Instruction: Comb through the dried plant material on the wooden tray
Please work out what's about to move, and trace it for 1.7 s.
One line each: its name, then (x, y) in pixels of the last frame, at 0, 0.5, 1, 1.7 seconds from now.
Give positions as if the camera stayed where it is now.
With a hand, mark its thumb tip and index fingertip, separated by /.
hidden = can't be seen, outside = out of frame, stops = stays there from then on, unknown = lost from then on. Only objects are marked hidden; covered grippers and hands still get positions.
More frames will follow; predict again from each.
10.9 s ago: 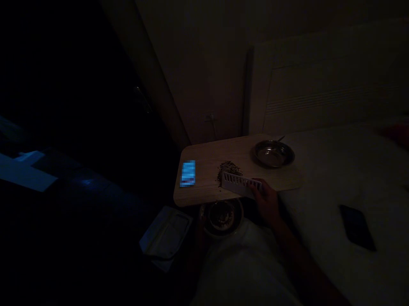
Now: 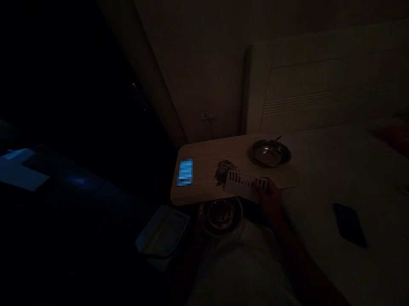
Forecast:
left hand: (203, 214)/(205, 204) (204, 214)/(211, 207) (204, 212)/(214, 205) (204, 214)/(210, 205)

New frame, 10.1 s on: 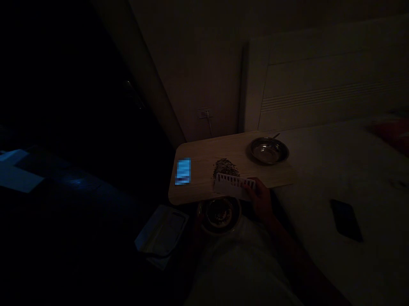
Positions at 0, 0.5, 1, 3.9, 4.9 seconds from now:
white slotted plastic comb: (234, 186) (242, 183) (231, 181) (240, 181) (241, 182)
right hand: (245, 185)/(245, 185) (253, 180)/(254, 180) (241, 181)/(242, 178) (250, 182)/(250, 179) (251, 181)/(252, 180)

